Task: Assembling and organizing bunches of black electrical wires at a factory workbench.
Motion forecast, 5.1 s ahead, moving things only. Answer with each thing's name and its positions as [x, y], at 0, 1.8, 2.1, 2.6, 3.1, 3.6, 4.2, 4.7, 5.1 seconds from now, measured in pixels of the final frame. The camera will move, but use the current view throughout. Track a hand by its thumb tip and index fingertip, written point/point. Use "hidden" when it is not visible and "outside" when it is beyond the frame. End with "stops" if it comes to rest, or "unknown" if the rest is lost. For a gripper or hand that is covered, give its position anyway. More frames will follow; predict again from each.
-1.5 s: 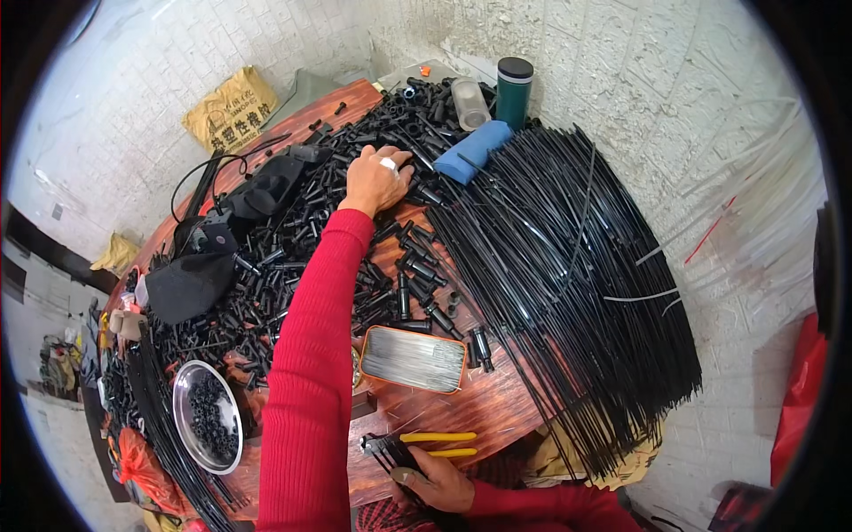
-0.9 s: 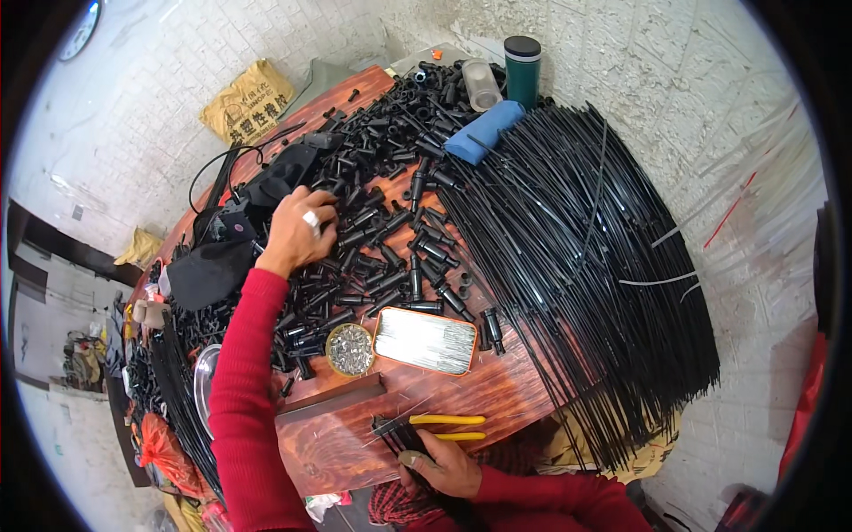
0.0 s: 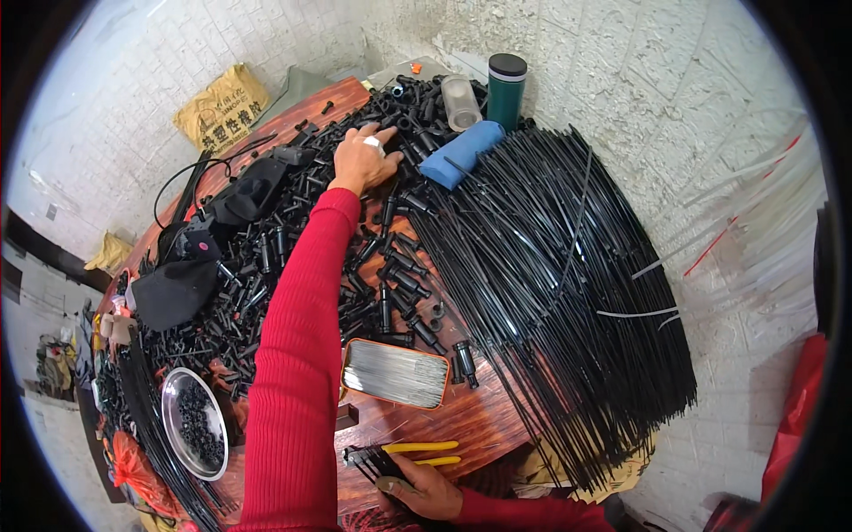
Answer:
bundle of long black rods: [406, 500] [427, 519] outside outside outside outside outside stops
small black plastic cap: hidden hidden hidden [246, 370] [327, 517] outside outside stops
left hand: [399, 156]/[393, 131] [326, 232]/[326, 223] [266, 289]/[267, 281] [250, 381]/[245, 357] [327, 526]/[322, 500] outside/[316, 529] outside/[304, 519] stops
right hand: [384, 483]/[375, 471] [387, 487]/[379, 476] [384, 496]/[374, 490] [383, 525]/[370, 517] outside outside outside outside outside

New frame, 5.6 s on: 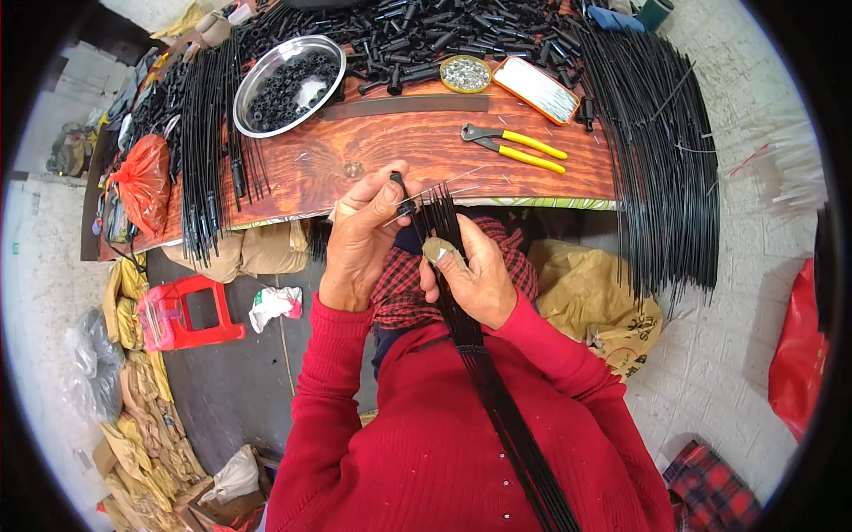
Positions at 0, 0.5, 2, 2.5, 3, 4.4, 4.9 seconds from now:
small black plastic cap: [402, 192] [398, 188] [401, 179] [396, 182] [395, 181] [384, 192] [386, 198]
left hand: [389, 187]/[399, 163] [371, 207]/[392, 169] [399, 200]/[396, 173] [391, 205]/[397, 174] [390, 205]/[393, 180] [379, 210]/[383, 188] [379, 216]/[385, 193]
right hand: [431, 242]/[425, 231] [427, 241]/[424, 229] [432, 234]/[421, 221] [429, 228]/[413, 233] [427, 228]/[415, 232] [428, 232]/[408, 236] [424, 238]/[403, 244]

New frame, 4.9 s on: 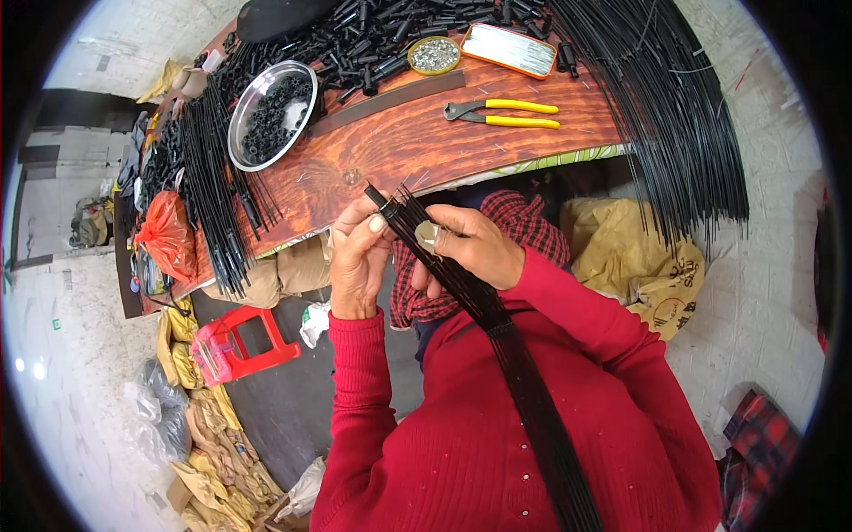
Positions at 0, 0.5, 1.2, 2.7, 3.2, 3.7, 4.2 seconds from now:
bundle of long black rods: [509, 346] [499, 339] [492, 327] stops
small black plastic cap: [378, 199] [395, 183] [398, 174] [395, 177] hidden hidden hidden
black plastic flanged sleeve: hidden hidden hidden [360, 151] [377, 158] stops
left hand: [375, 218]/[377, 194] [394, 209]/[399, 184] [391, 197]/[397, 177] [352, 157]/[369, 140] [374, 167]/[394, 138] [372, 172]/[386, 136] [377, 175]/[380, 131]
right hand: [421, 230]/[406, 239] [436, 205]/[399, 198] [430, 198]/[406, 191] [425, 200]/[405, 198] stops

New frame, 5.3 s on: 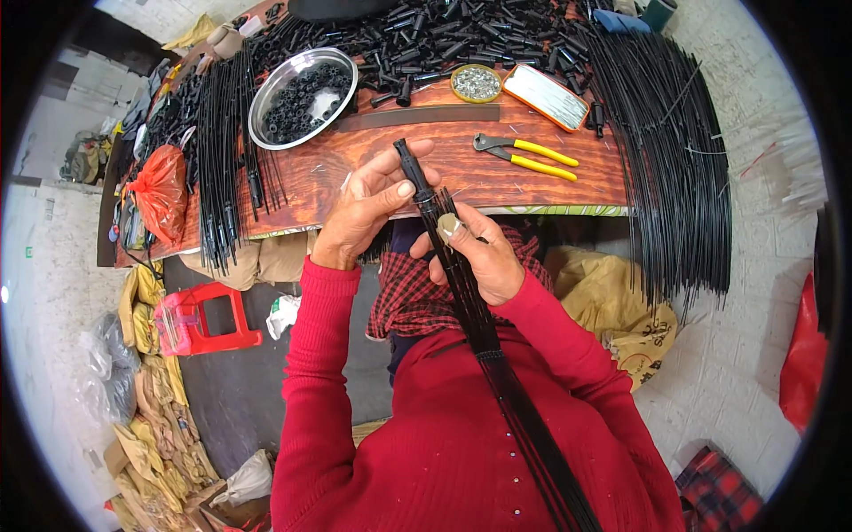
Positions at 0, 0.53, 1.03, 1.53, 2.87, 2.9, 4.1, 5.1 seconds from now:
bundle of long black rods: [489, 356] [489, 357] [491, 356] [490, 356] [489, 358] [490, 358] [403, 211] [345, 212]
black plastic flanged sleeve: [413, 169] [409, 173] [406, 179] [405, 181] [392, 193] [393, 193] [391, 85] [328, 123]
left hand: [418, 187]/[426, 146] [418, 190]/[421, 146] [410, 198]/[415, 155] [408, 211]/[414, 156] [405, 239]/[398, 168] [405, 239]/[399, 168] [406, 174]/[357, 132] [352, 159]/[348, 138]
right hand: [447, 220]/[427, 212] [447, 221]/[428, 210] [444, 224]/[423, 213] [448, 224]/[421, 215] [441, 234]/[412, 225] [441, 233]/[412, 228] [413, 133]/[402, 119] [371, 178]/[366, 136]

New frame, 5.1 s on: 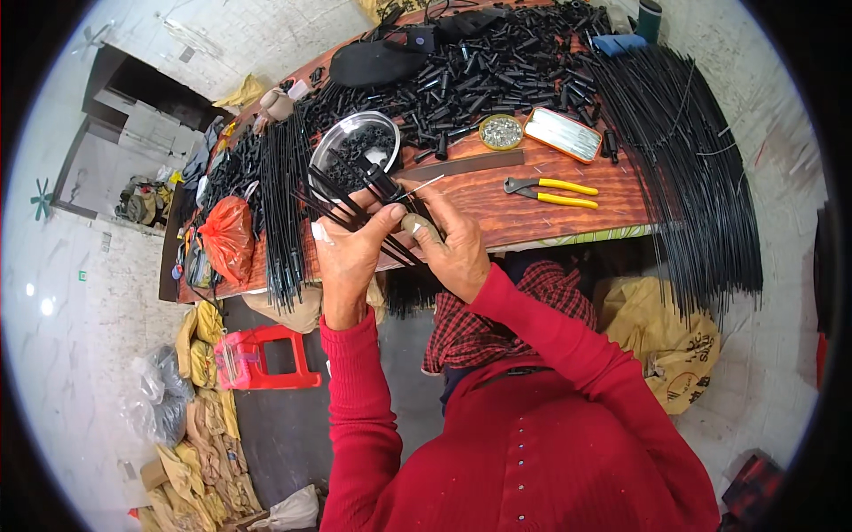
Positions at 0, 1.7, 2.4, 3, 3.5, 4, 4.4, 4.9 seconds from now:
bundle of long black rods: [397, 250] [424, 264] [423, 262] [430, 264] [429, 259] [433, 260] stops
black plastic flanged sleeve: [378, 180] [390, 186] [390, 183] [387, 191] [392, 180] [392, 176] [392, 176] [401, 176]
right hand: [416, 222]/[409, 188] [426, 226]/[429, 229] [425, 228]/[434, 227] [421, 234]/[432, 228] [430, 226]/[432, 216] [437, 218]/[438, 218] [435, 215]/[438, 217] [443, 215]/[443, 210]

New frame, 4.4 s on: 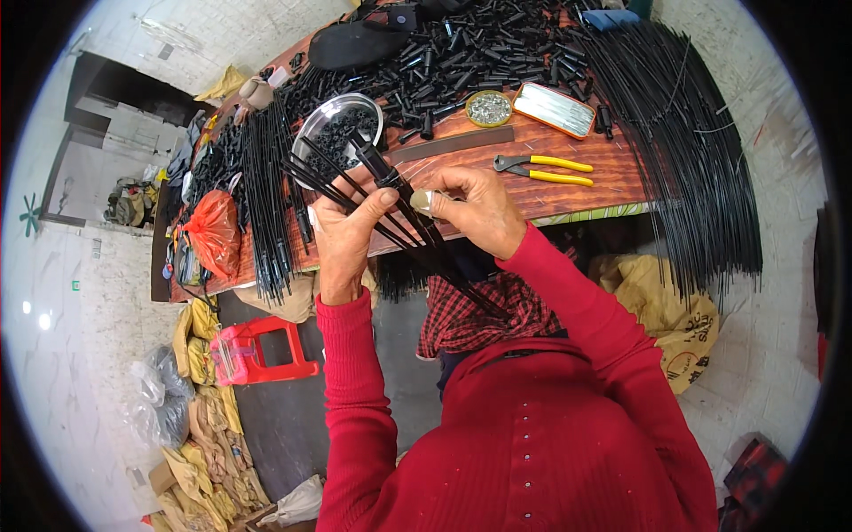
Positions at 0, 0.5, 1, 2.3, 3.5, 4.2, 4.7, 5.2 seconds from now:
black plastic flanged sleeve: [373, 160] [383, 159] [385, 159] [378, 172] [372, 171] [376, 177] [365, 184] [359, 179]
left hand: [392, 189]/[383, 166] [400, 189]/[390, 163] [399, 189]/[386, 166] [401, 198]/[388, 164] [390, 196]/[378, 165] [400, 205]/[383, 168] stops
right hand: [421, 198]/[424, 201] [429, 199]/[430, 193] [433, 199]/[433, 194] [416, 208]/[425, 206] [415, 211]/[421, 202] [416, 221]/[426, 212] stops

